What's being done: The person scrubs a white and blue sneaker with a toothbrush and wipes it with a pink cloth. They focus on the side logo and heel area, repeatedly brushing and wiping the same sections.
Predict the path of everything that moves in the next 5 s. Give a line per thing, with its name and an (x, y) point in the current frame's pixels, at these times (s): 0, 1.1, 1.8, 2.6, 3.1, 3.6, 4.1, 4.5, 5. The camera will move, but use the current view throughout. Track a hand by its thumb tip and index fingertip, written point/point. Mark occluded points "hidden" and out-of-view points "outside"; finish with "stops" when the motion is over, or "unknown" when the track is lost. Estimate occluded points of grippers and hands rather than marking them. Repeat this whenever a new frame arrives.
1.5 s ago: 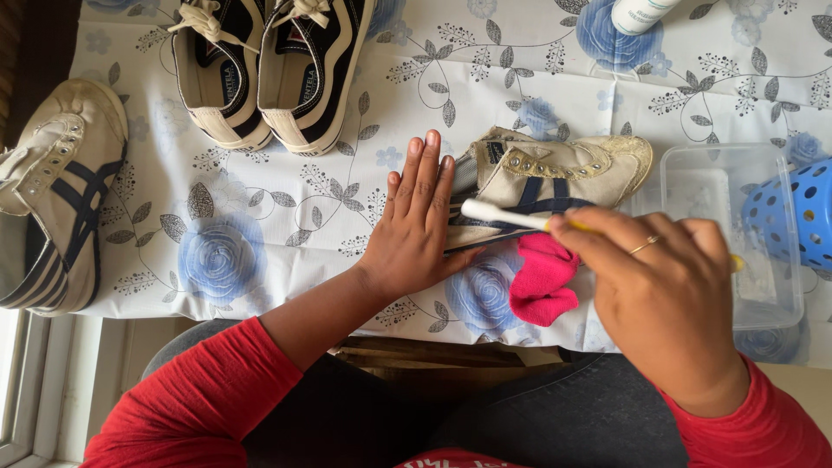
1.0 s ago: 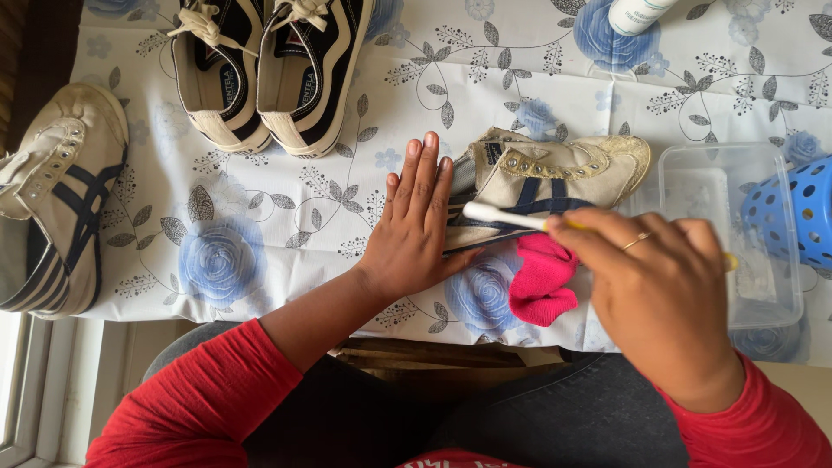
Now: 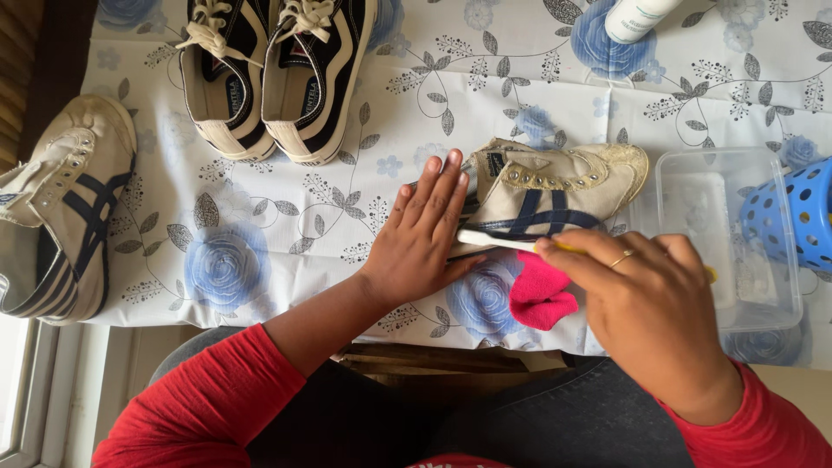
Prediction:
white and yellow toothbrush: (537, 247) (553, 248) (582, 230) (582, 234) (567, 245) (581, 233) (593, 224) (582, 231) (596, 223)
white sneaker with blue stripes: (536, 200) (535, 199) (530, 192) (531, 193) (529, 192) (530, 190) (528, 188) stops
left hand: (489, 259)/(465, 178) (489, 259)/(462, 173) (485, 249)/(488, 187) (485, 252)/(479, 177) (486, 252)/(476, 175) (484, 250)/(474, 173) stops
right hand: (605, 268)/(546, 249) (618, 270)/(562, 251) (643, 249)/(594, 230) (637, 255)/(594, 236) (619, 263)/(577, 247) (624, 253)/(595, 239) (639, 238)/(605, 228) (626, 250)/(594, 236) (650, 243)/(609, 229)

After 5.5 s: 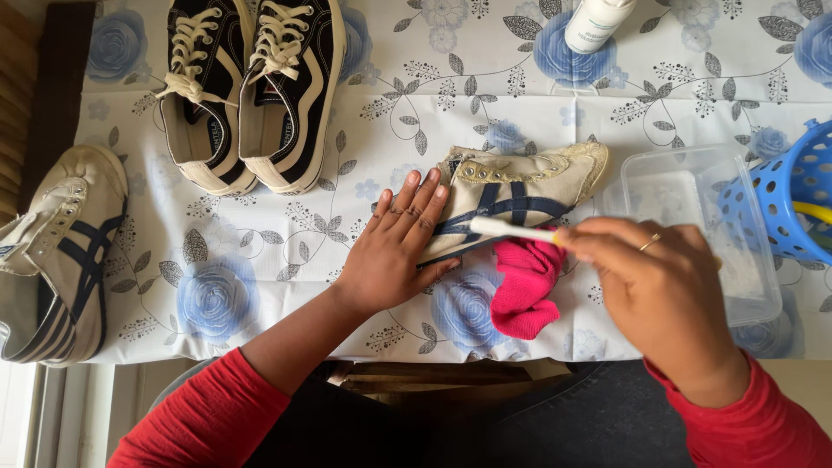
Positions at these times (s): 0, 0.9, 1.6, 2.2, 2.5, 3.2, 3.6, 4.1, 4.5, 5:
white and yellow toothbrush: (553, 237) (556, 238) (569, 230) (559, 234) (559, 236) (545, 249) (550, 245) (516, 269) stops
white sneaker with blue stripes: (497, 200) (499, 204) (498, 202) (499, 204) (499, 202) (500, 205) (504, 208) stops
left hand: (458, 263)/(442, 192) (460, 266)/(446, 196) (460, 267)/(444, 194) (461, 267)/(443, 194) (459, 264)/(441, 191) (462, 267)/(434, 187) (466, 272)/(438, 195) stops
right hand: (600, 251)/(565, 240) (602, 252)/(568, 242) (612, 248)/(581, 235) (599, 251)/(569, 239) (607, 250)/(571, 241) (596, 260)/(557, 251) (599, 258)/(561, 247) (571, 282)/(526, 268) (562, 279)/(529, 261) (575, 282)/(524, 267)

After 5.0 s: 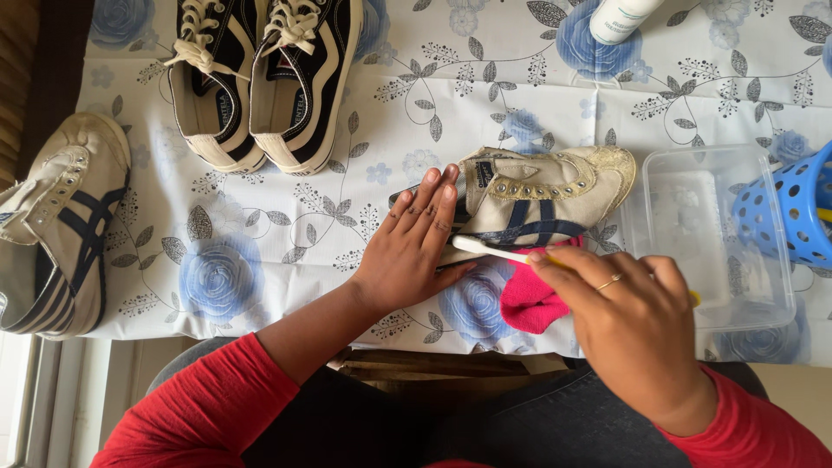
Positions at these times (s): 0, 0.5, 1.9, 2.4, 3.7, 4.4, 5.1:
white and yellow toothbrush: (529, 260) (580, 237) (574, 238) (583, 237) (577, 246) (579, 238) (593, 232)
white sneaker with blue stripes: (523, 205) (520, 198) (514, 191) (513, 191) (515, 193) (513, 189) (508, 186)
left hand: (480, 267)/(452, 189) (476, 261)/(456, 179) (469, 249)/(484, 209) (470, 249)/(483, 206) (472, 250)/(485, 208) (469, 247)/(482, 201) (465, 246)/(476, 194)
right hand: (592, 277)/(540, 260) (639, 253)/(591, 240) (624, 252)/(586, 243) (616, 249)/(599, 237) (618, 263)/(589, 243) (619, 250)/(589, 239) (623, 246)/(606, 232)

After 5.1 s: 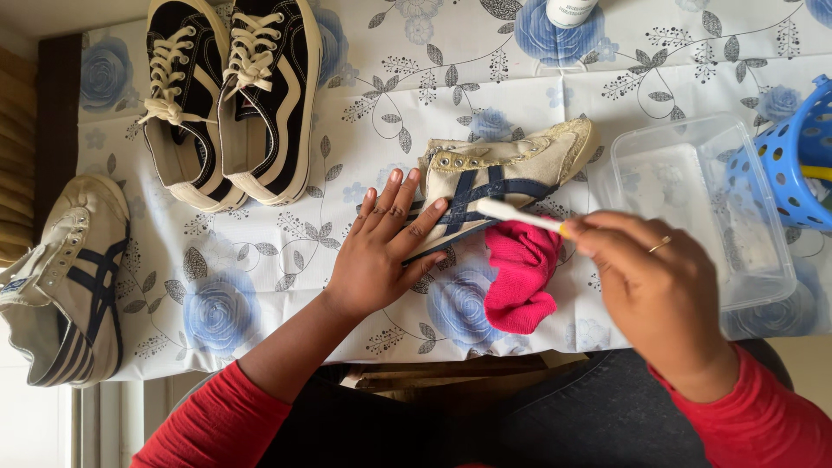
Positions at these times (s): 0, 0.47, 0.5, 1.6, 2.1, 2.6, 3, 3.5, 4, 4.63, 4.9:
white and yellow toothbrush: (560, 227) (545, 239) (551, 233) (550, 232) (563, 225) (521, 229) (546, 225) (577, 221) (566, 222) (587, 204) (586, 207)
left hand: (443, 254)/(442, 203) (442, 255)/(444, 204) (443, 256)/(444, 204) (435, 244)/(445, 205) (437, 246)/(430, 192) (441, 252)/(435, 199) (438, 248)/(431, 191) (436, 246)/(429, 189) (437, 244)/(439, 199) (441, 250)/(445, 209) (441, 252)/(448, 212)
right hand: (593, 238)/(571, 227) (586, 246)/(558, 233) (589, 245)/(560, 233) (592, 241)/(560, 233) (590, 231)/(573, 226) (557, 236)/(526, 226) (593, 236)/(556, 227) (615, 230)/(591, 226) (595, 233)/(581, 228) (618, 218)/(592, 210) (627, 219)/(596, 209)

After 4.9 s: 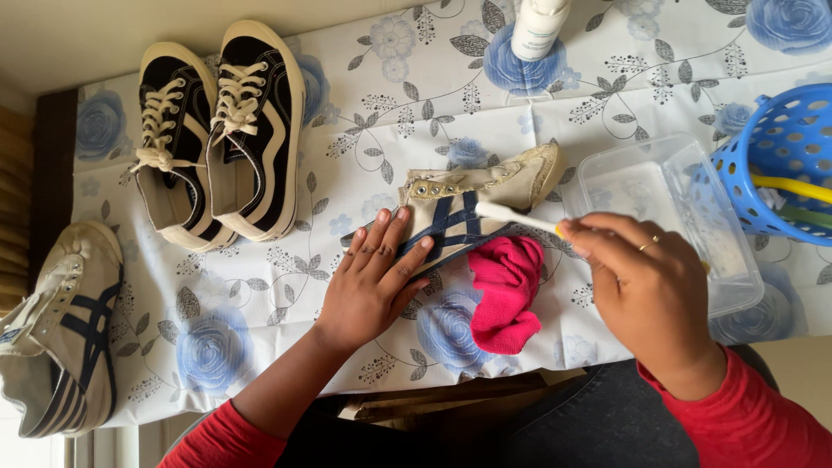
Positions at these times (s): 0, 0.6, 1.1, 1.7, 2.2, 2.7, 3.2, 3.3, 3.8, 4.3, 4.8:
white and yellow toothbrush: (556, 229) (567, 226) (550, 239) (544, 241) (552, 234) (562, 230) (573, 224) (569, 226) (575, 223) (568, 225) (578, 214)
left hand: (426, 279)/(428, 240) (424, 278)/(424, 236) (426, 280)/(428, 242) (428, 281)/(431, 244) (422, 278)/(424, 237) (416, 273)/(415, 225) (415, 272)/(414, 223) (415, 273)/(414, 223) (414, 270)/(413, 222) (416, 272)/(415, 225) (416, 274)/(418, 229)
right hand: (595, 239)/(566, 231) (606, 238)/(577, 232) (586, 251)/(555, 239) (578, 251)/(554, 242) (587, 247)/(560, 236) (591, 246)/(570, 234) (604, 238)/(583, 228) (605, 240)/(580, 232) (607, 238)/(584, 227) (599, 237)/(582, 231) (609, 230)/(586, 214)

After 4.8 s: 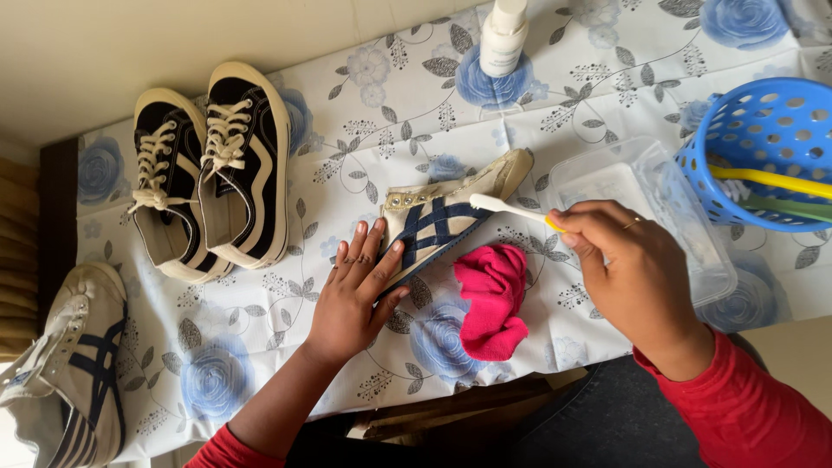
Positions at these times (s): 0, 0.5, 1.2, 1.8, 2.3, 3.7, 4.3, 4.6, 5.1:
white and yellow toothbrush: (547, 220) (530, 237) (537, 228) (526, 238) (527, 237) (535, 238) (531, 242) (536, 242) (537, 254)
white sneaker with blue stripes: (424, 225) (427, 226) (433, 232) (437, 235) (430, 231) (421, 222) (427, 226) (436, 236) (438, 238)
left hand: (403, 289)/(399, 246) (411, 290)/(407, 246) (416, 296)/(417, 258) (418, 298)/(422, 263) (414, 293)/(414, 253) (402, 286)/(395, 242) (407, 291)/(403, 249) (418, 299)/(416, 264) (418, 297)/(419, 264)
right hand: (578, 232)/(554, 219) (554, 247)/(540, 247) (562, 242)/(549, 240) (548, 249)/(536, 248) (546, 245)/(536, 244) (565, 251)/(544, 237) (564, 253)/(539, 247) (577, 256)/(543, 242) (581, 266)/(547, 253)

